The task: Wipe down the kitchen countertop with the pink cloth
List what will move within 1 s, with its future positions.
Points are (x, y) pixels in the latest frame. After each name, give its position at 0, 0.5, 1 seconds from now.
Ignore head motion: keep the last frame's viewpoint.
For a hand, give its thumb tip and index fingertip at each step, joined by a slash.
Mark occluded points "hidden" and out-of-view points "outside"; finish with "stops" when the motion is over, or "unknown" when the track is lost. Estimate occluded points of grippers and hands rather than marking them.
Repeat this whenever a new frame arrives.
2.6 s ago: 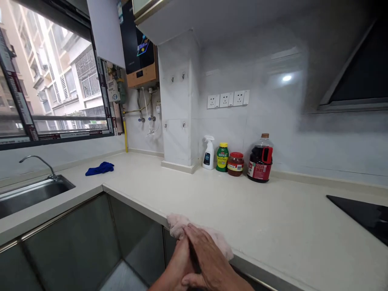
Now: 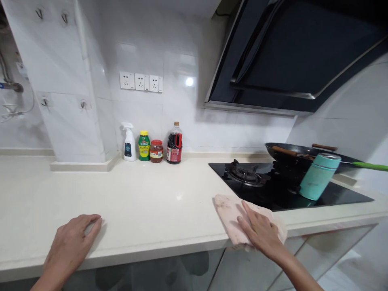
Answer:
pink cloth: (246, 220) (222, 191) (179, 175)
right hand: (241, 215)/(241, 202) (205, 189)/(206, 183) (164, 174)/(169, 168)

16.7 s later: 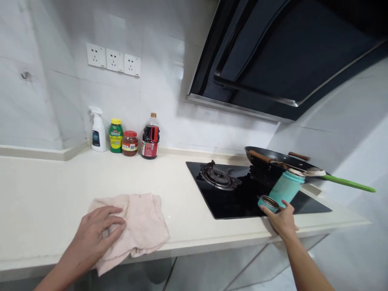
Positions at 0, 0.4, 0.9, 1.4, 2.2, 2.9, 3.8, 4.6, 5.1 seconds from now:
pink cloth: (129, 226) (131, 228) (147, 230) (189, 221) (118, 179) (179, 189) (185, 214) (74, 251) (184, 239)
left hand: (121, 227)/(121, 224) (124, 226)/(126, 208) (142, 245)/(147, 214) (34, 229)/(41, 216) (39, 226)/(41, 219) (35, 226)/(36, 217) (35, 226)/(37, 215) (33, 227)/(36, 215) (34, 224)/(39, 214)
right hand: (259, 203)/(281, 201) (249, 206)/(260, 199) (147, 242)/(147, 219) (173, 223)/(183, 205) (96, 185)/(107, 174) (167, 189)/(173, 181) (177, 221)/(179, 208) (58, 274)/(53, 251) (183, 253)/(178, 237)

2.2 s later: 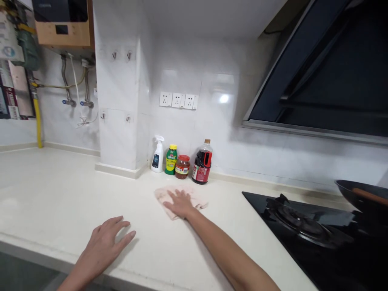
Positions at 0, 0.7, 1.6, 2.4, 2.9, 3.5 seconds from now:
pink cloth: (179, 200) (248, 225) (270, 266) (158, 272) outside outside
right hand: (164, 204)/(169, 193) (233, 222)/(237, 212) (261, 273)/(255, 253) outside/(144, 264) outside outside/(215, 283)

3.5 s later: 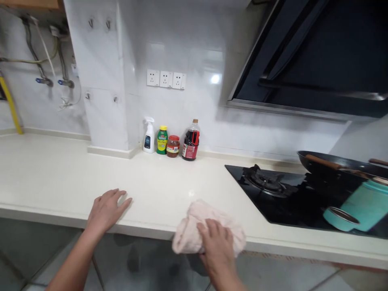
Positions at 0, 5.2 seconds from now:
pink cloth: (208, 229) (111, 177)
left hand: (128, 199)/(125, 194) (128, 171)/(123, 167)

